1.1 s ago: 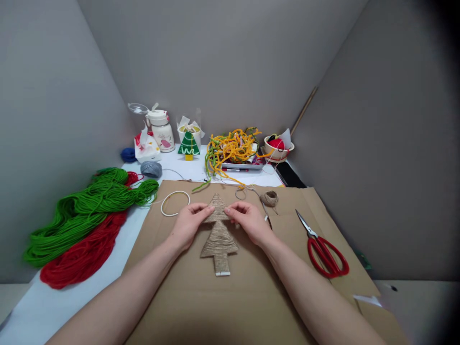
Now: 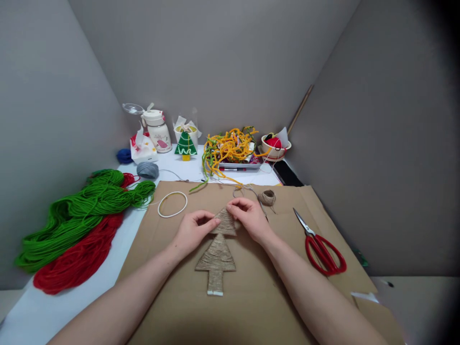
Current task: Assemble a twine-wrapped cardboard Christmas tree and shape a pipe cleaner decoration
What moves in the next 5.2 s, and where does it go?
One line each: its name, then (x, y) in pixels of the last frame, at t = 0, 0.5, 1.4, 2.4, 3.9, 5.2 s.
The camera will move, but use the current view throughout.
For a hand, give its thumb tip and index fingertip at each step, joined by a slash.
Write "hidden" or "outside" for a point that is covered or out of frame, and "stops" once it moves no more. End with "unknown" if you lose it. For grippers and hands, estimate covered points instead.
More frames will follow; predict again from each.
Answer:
twine-wrapped cardboard tree: (218, 251) (218, 250) (219, 252) (218, 246) (212, 231) (213, 210)
left hand: (220, 221)/(219, 223) (220, 220)/(219, 222) (221, 220)/(219, 223) (218, 216)/(216, 218) (209, 208)/(208, 212) (213, 211)/(214, 211)
right hand: (228, 206)/(228, 210) (226, 208)/(226, 210) (226, 208)/(225, 209) (223, 212)/(224, 215) (224, 208)/(225, 219) (219, 216)/(222, 219)

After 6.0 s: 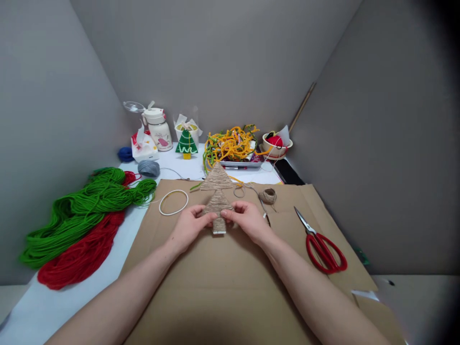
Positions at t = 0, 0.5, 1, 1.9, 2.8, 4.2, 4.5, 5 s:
twine-wrapped cardboard tree: (218, 200) (215, 201) (209, 207) (208, 217) (211, 220) (211, 236) stops
left hand: (217, 213)/(217, 216) (215, 213)/(212, 221) (210, 207)/(211, 209) (210, 206)/(209, 205) (214, 210)/(212, 207) (231, 229)/(226, 201) (216, 215)/(217, 197) (199, 214)/(199, 197)
right hand: (222, 213)/(227, 219) (225, 209)/(224, 213) (220, 213)/(221, 216) (222, 210)/(223, 221) (230, 201)/(227, 207) (178, 210)/(194, 188) (194, 226)/(202, 197) (189, 225)/(199, 199)

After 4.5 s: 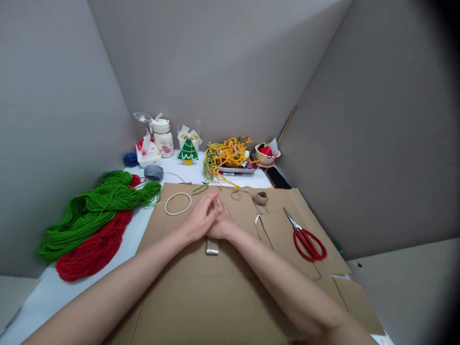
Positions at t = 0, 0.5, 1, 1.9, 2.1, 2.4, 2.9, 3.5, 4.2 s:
left hand: (220, 209)/(219, 195) (206, 208)/(205, 195) (222, 226)/(217, 204) (222, 220)/(219, 197) (222, 219)/(218, 198) (217, 209)/(212, 192) (218, 224)/(213, 206) (232, 228)/(224, 201) (225, 211)/(223, 200)
right hand: (199, 222)/(205, 197) (195, 220)/(203, 198) (196, 224)/(198, 205) (204, 214)/(209, 197) (202, 215)/(208, 197) (206, 215)/(209, 193) (243, 198)/(235, 194) (238, 197)/(230, 197) (234, 152)/(237, 155)

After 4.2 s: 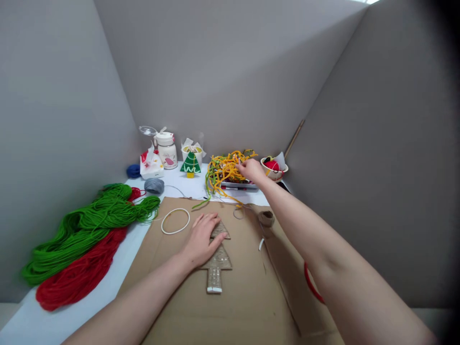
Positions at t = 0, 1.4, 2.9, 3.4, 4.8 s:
short light green pipe cleaner: (201, 204) hidden (214, 190) hidden hidden
left hand: (223, 235)/(223, 222) (225, 188)/(223, 189) (227, 182)/(225, 183) (225, 206)/(227, 208) (198, 216)/(200, 213)
right hand: (236, 167)/(240, 171) (236, 152)/(238, 153) (241, 212)/(239, 215) (239, 206)/(235, 193) (248, 229)/(243, 228)

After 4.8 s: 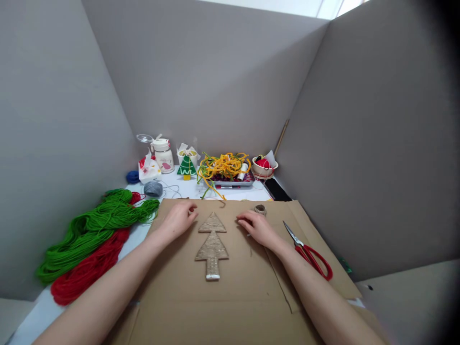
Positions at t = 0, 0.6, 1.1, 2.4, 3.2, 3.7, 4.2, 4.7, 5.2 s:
left hand: (195, 213)/(197, 210) (210, 208)/(212, 207) stops
right hand: (241, 221)/(237, 221) (243, 176)/(241, 175) (225, 150)/(232, 147) (232, 156)/(230, 162) (227, 159)/(227, 161) (224, 178)/(229, 170) (229, 171)/(227, 172) (223, 163)/(225, 164) (224, 158)/(221, 159)

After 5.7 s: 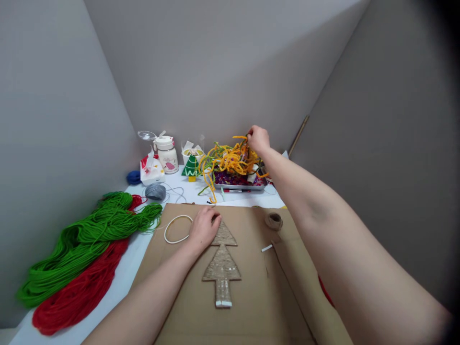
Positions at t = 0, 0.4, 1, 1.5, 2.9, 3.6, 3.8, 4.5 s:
tangle of yellow and green pipe cleaners: (230, 159) (231, 166) (240, 168) (236, 168) (231, 174) stops
long green pipe cleaner: (245, 151) (245, 157) (253, 153) (256, 156) (255, 196) (268, 216) (257, 206) (271, 213)
left hand: (219, 217)/(221, 217) (221, 194)/(225, 191) unknown
right hand: (251, 136)/(248, 135) (245, 145)/(243, 144) (258, 151)/(259, 152) (257, 155)/(257, 158) (260, 235)/(255, 219) (240, 233)/(238, 237) (243, 221)/(237, 227) (249, 219)/(243, 222)

